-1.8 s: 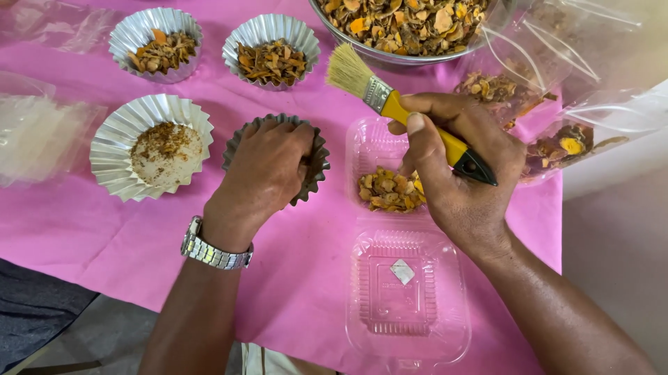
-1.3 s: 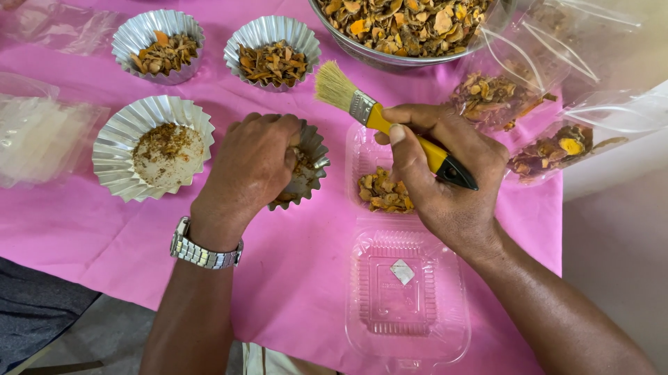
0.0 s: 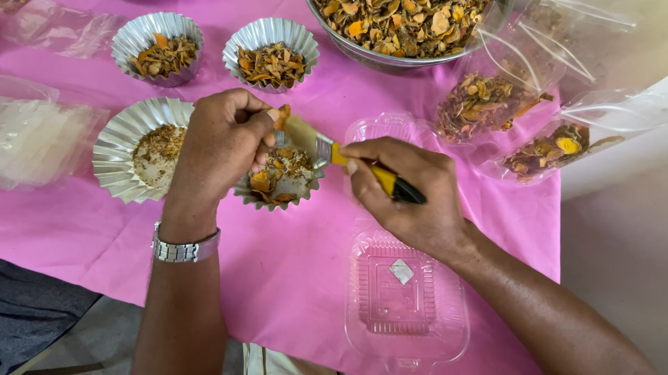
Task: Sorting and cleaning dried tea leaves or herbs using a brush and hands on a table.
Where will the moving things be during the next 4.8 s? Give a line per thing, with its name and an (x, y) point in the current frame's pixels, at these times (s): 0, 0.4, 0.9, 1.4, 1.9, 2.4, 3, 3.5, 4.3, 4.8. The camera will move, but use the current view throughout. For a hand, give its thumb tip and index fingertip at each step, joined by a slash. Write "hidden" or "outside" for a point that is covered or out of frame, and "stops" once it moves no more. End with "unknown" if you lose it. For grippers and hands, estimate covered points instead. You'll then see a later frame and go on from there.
yellow-handled paintbrush: (349, 158) (352, 152) (384, 120) (413, 102) (389, 121) (381, 128) (352, 155) (356, 150) (410, 108) (401, 110)
left hand: (275, 118)/(279, 127) (271, 123)/(276, 129) (284, 117)/(286, 128) (280, 128)/(290, 128) (270, 150)/(279, 149) (260, 158)/(272, 159) (282, 115)/(287, 133) (285, 118)/(291, 121) (354, 154)/(368, 130) (250, 177)/(258, 184)
right hand: (357, 166)/(345, 151) (360, 167)/(353, 144) (401, 132)/(389, 114) (429, 114)/(422, 95) (401, 132)/(391, 115) (390, 137)/(384, 118) (360, 161)/(347, 146) (359, 155)/(349, 140) (416, 114)/(406, 97) (410, 117)/(400, 102)

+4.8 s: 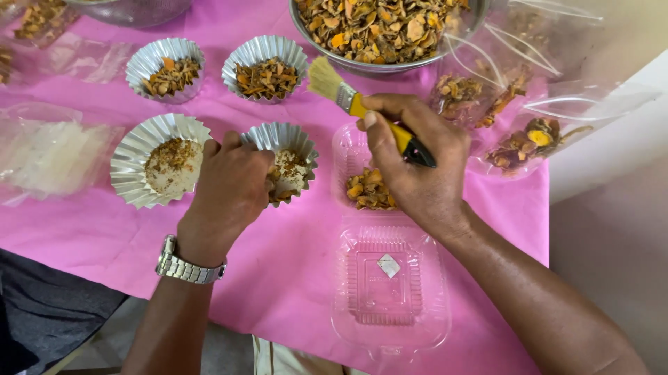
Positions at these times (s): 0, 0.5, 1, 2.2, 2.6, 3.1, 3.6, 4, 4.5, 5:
yellow-handled paintbrush: (367, 111) (351, 123) (321, 161) (361, 116) (382, 99) (352, 123) (309, 170) (314, 171) (321, 163) (350, 124)
dried orange herb slice: hidden (273, 154) (253, 145) (270, 140) hidden hidden hidden hidden hidden hidden
dried orange herb slice: hidden hidden hidden hidden hidden hidden (250, 151) (247, 142) (260, 155) (279, 153)
left hand: (249, 181)/(256, 187) (267, 148)/(272, 153) (249, 144)/(252, 134) (260, 130)/(264, 136) (278, 164)/(281, 161) (260, 167)/(259, 170) (242, 141)/(246, 142) (233, 134)/(240, 135) (253, 156)/(255, 151) (270, 160)/(272, 143)
right hand: (374, 118)/(368, 105) (355, 135)/(345, 116) (323, 165)/(311, 154) (361, 130)/(355, 116) (385, 107)/(379, 92) (357, 138)/(351, 120) (310, 182)/(302, 169) (317, 179)/(310, 164) (323, 172)/(314, 156) (352, 139)/(348, 121)

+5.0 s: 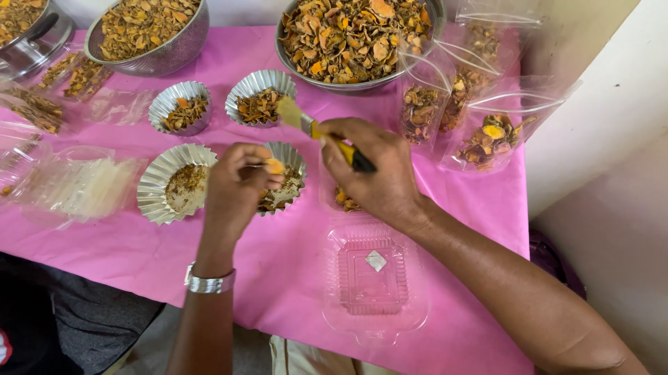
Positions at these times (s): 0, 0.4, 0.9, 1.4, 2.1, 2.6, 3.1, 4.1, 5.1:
yellow-handled paintbrush: (324, 133) (339, 119) (342, 115) (330, 110) (324, 117) (328, 113) (327, 115) (322, 136) (325, 151)
dried orange herb slice: (273, 166) (325, 164) hidden hidden hidden hidden hidden hidden hidden
left hand: (266, 172)/(267, 158) (319, 165)/(330, 153) (309, 166)/(316, 154) (272, 164)/(283, 148) (264, 182)/(274, 192) (276, 182)/(288, 186) (270, 182)/(279, 176) (284, 162)/(293, 171) (283, 146)/(295, 141)
right hand: (327, 146)/(321, 131) (338, 123)/(333, 113) (342, 119)/(336, 108) (328, 124)/(321, 106) (325, 135)/(319, 111) (329, 131)/(323, 105) (331, 132)/(323, 109) (319, 140)/(320, 129) (328, 150)/(325, 147)

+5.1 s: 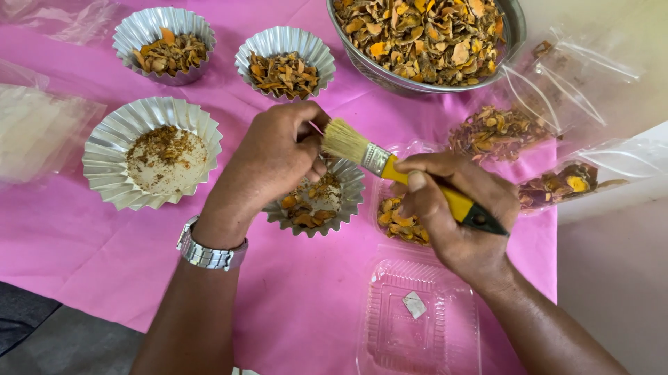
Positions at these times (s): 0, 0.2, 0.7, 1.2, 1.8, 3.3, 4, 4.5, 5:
yellow-handled paintbrush: (409, 175) (389, 190) (451, 152) (461, 150) (394, 178) (454, 150) (441, 157) (436, 159) (432, 160)
left hand: (321, 142)/(334, 139) (309, 132)/(326, 132) (345, 151)/(360, 157) (301, 197)/(308, 200) (318, 138)/(327, 141) (289, 198)/(300, 202) (289, 188)/(304, 190) (308, 190)/(317, 197) (313, 188)/(320, 200)
right hand: (419, 177)/(404, 168) (399, 193)/(383, 184) (470, 155)/(454, 146) (482, 144)/(463, 142) (402, 188)/(391, 163) (469, 147)/(454, 137) (450, 154)/(435, 141) (443, 156)/(427, 143) (439, 156)/(424, 143)

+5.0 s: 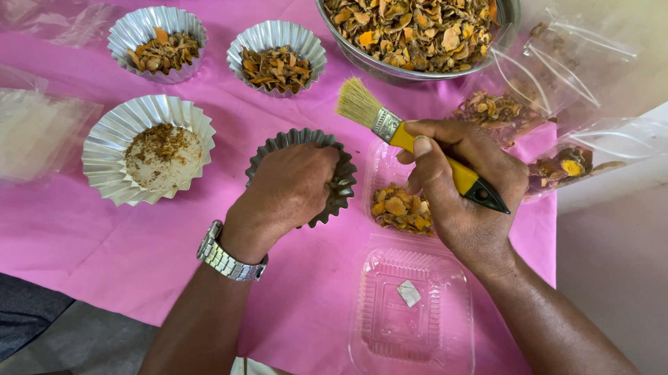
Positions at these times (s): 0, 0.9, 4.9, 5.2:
yellow-handled paintbrush: (417, 145) (405, 157) (468, 106) (487, 102)
left hand: (308, 180)/(315, 191) (330, 133)/(345, 121) (356, 126)/(352, 131) (397, 170)/(395, 179)
right hand: (423, 140)/(409, 129) (404, 151)/(401, 140) (461, 149)/(453, 164) (519, 111)/(509, 95)

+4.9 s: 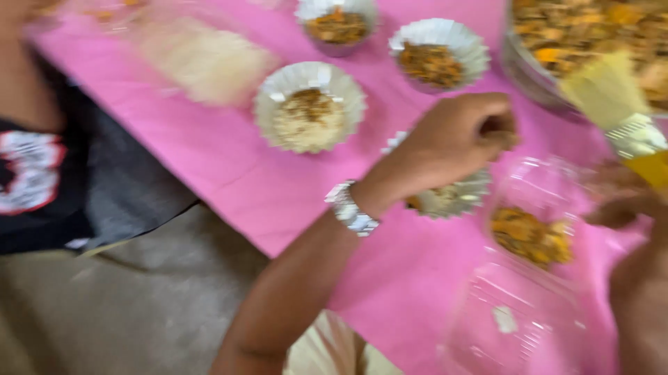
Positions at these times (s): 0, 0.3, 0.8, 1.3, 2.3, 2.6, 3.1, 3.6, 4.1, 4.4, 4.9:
yellow-handled paintbrush: (645, 156) outside outside (660, 166) (549, 196) (567, 185) outside outside (532, 193) (532, 192) (549, 196)
small pale dried herb piece: hidden hidden hidden hidden (447, 150) (465, 142) (567, 210) hidden hidden hidden hidden
left hand: (516, 142)/(511, 146) (547, 198)/(541, 206) (441, 175)/(445, 185) (414, 179)/(413, 179) (437, 147)/(439, 140) (451, 146)/(454, 136) (504, 193)/(502, 210) (394, 187)/(402, 193) (442, 157)/(441, 161) (435, 144)/(428, 148) (434, 132)/(434, 138)
right hand: (619, 199)/(596, 213) outside outside outside/(658, 150) (553, 195)/(544, 182) (572, 182)/(568, 168) outside outside/(667, 144) (533, 197)/(521, 177) (530, 200)/(521, 190) (538, 197)/(535, 192)

